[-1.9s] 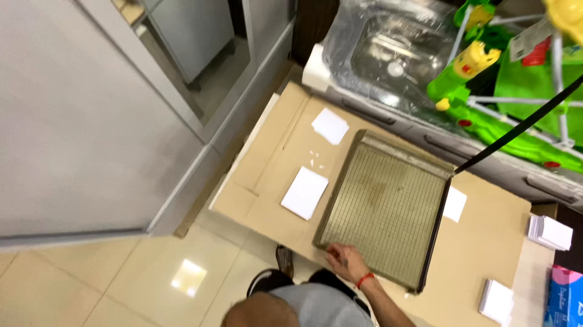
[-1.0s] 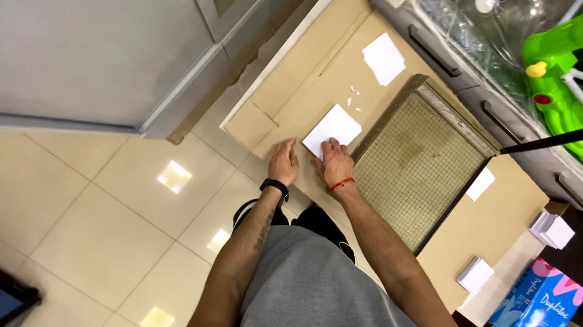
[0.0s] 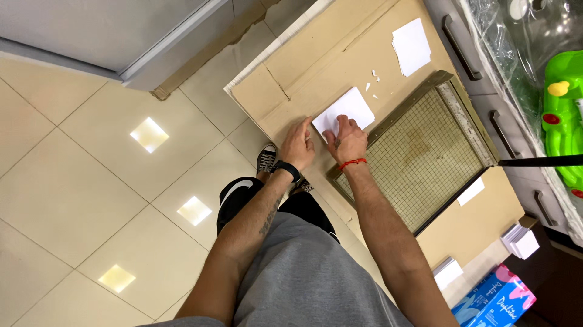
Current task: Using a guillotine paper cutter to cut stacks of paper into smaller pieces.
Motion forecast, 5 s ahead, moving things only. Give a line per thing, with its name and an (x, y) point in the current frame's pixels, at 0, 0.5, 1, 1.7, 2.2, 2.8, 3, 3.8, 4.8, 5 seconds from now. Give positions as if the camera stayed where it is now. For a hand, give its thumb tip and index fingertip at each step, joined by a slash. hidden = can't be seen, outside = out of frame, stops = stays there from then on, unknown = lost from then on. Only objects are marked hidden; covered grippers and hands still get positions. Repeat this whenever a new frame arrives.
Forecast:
thin bunch of white paper sheets: (343, 114) (343, 114) (344, 113) (343, 115) (344, 115) (346, 112) (349, 114) (378, 190) stops
left hand: (309, 141)/(311, 116) (314, 134)/(311, 127) (311, 133)/(308, 121) (314, 128)/(313, 118) (317, 128)/(317, 118) (308, 128)/(305, 117) (310, 128)/(308, 117) (364, 178)/(371, 174) (367, 180)/(374, 176) (368, 182)/(374, 177)
right hand: (327, 134)/(337, 120) (323, 140)/(335, 123) (328, 134)/(337, 122) (321, 137)/(337, 123) (318, 135)/(337, 123) (334, 132)/(339, 125) (340, 134)/(344, 135) (389, 203)/(394, 197) (385, 202)/(387, 196) (383, 202)/(385, 196)

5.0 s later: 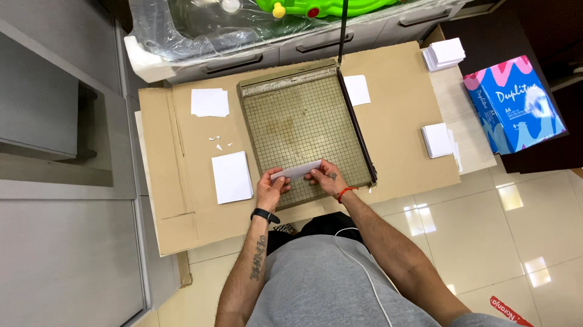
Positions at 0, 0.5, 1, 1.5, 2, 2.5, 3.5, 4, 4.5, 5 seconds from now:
thin bunch of white paper sheets: (296, 170) (294, 172) (299, 174) (304, 167) (345, 153) (340, 102) (343, 98) stops
left hand: (283, 177)/(282, 169) (281, 177)/(284, 170) (285, 184)/(291, 176) (295, 177)/(303, 167) (339, 159)/(349, 152) (332, 107)/(326, 96) (340, 99)/(329, 88) stops
right hand: (311, 170)/(306, 166) (308, 170)/(304, 166) (324, 163)/(309, 168) (366, 153)/(362, 145) (363, 151)/(362, 152) (358, 101)/(360, 100) (360, 94)/(362, 95) (360, 94)/(362, 94) (360, 93)/(362, 94) (367, 100)/(368, 101)

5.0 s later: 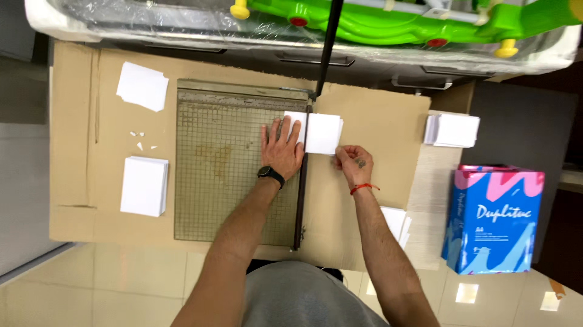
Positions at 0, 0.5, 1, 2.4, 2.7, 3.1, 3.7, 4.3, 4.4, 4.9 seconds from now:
black guillotine blade arm: (332, 36) (332, 36) (332, 36) (307, 182) (306, 176) (305, 174) (334, 137) outside outside (354, 0)
left hand: (300, 143)/(298, 122) (300, 140)/(303, 120) (296, 139)/(299, 119) (301, 150)/(301, 124) (300, 152)/(301, 126) (298, 153)/(301, 126) (300, 152)/(302, 124) (299, 155)/(297, 126) (299, 155)/(298, 127) (284, 142)/(286, 123)
right hand: (336, 149)/(339, 149) (378, 106)/(381, 106) outside (285, 289)/(297, 263) (290, 280)/(301, 256) (292, 268)/(304, 249) (316, 199)/(364, 220) outside outside (343, 75)/(348, 74)

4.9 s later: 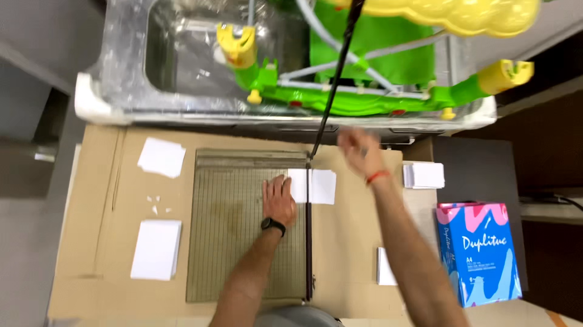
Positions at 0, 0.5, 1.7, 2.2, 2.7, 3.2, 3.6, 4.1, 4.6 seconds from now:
thin bunch of white paper sheets: hidden hidden hidden hidden (142, 252) (142, 252) (140, 251) (129, 258) (135, 253)
left hand: (291, 194)/(291, 178) (300, 198)/(298, 180) (361, 274)/(364, 267) outside outside (134, 284)/(127, 271) (149, 275)/(136, 266) stops
right hand: (337, 138)/(340, 137) (327, 195)/(326, 198) (322, 283)/(327, 289) (212, 300)/(218, 291) (155, 287)/(156, 277) (166, 271)/(164, 253) (162, 269)/(160, 253) (150, 279)/(148, 256) (155, 270)/(153, 250)

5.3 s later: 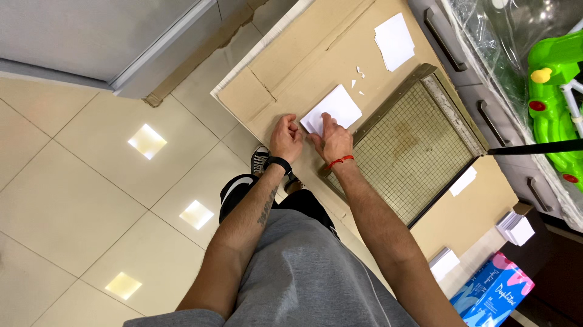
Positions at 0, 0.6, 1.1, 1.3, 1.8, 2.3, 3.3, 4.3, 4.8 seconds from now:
thin bunch of white paper sheets: (333, 111) (341, 115) (392, 185) (403, 202) (397, 204) (400, 206) (435, 227) (475, 195) (484, 187)
left hand: (299, 131)/(295, 116) (298, 130)/(294, 114) (369, 171)/(375, 167) (379, 185)/(387, 180) (380, 189)/(384, 182) (380, 189)/(386, 186) (396, 213)/(404, 209) (445, 185)/(453, 171) (452, 181)/(464, 166)
right hand: (310, 135)/(323, 117) (327, 130)/(331, 123) (395, 192)/(397, 188) (401, 207)/(406, 202) (394, 206)/(397, 200) (395, 209)/(398, 204) (440, 242)/(440, 233) (456, 203)/(455, 202) (466, 197)/(464, 195)

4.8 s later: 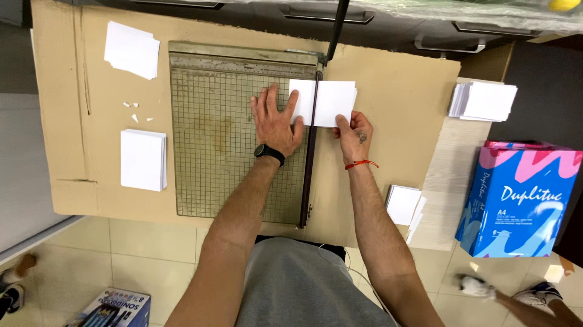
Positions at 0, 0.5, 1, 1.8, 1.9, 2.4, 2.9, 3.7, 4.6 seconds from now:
black guillotine blade arm: (339, 23) (339, 23) (339, 23) (339, 23) (339, 23) (339, 23) outside (328, 165) (324, 158)
left hand: (298, 116)/(295, 92) (303, 117)/(297, 90) (306, 113)/(296, 90) (306, 113)/(305, 89) (306, 112)/(309, 89) (305, 115)/(309, 90) (305, 116)/(308, 88) (307, 122)/(309, 94) (309, 123)/(313, 97)
right hand: (339, 116)/(339, 115) (339, 116)/(340, 115) (338, 116)/(340, 114) (351, 175)/(350, 175) (356, 174)/(356, 172) outside unknown

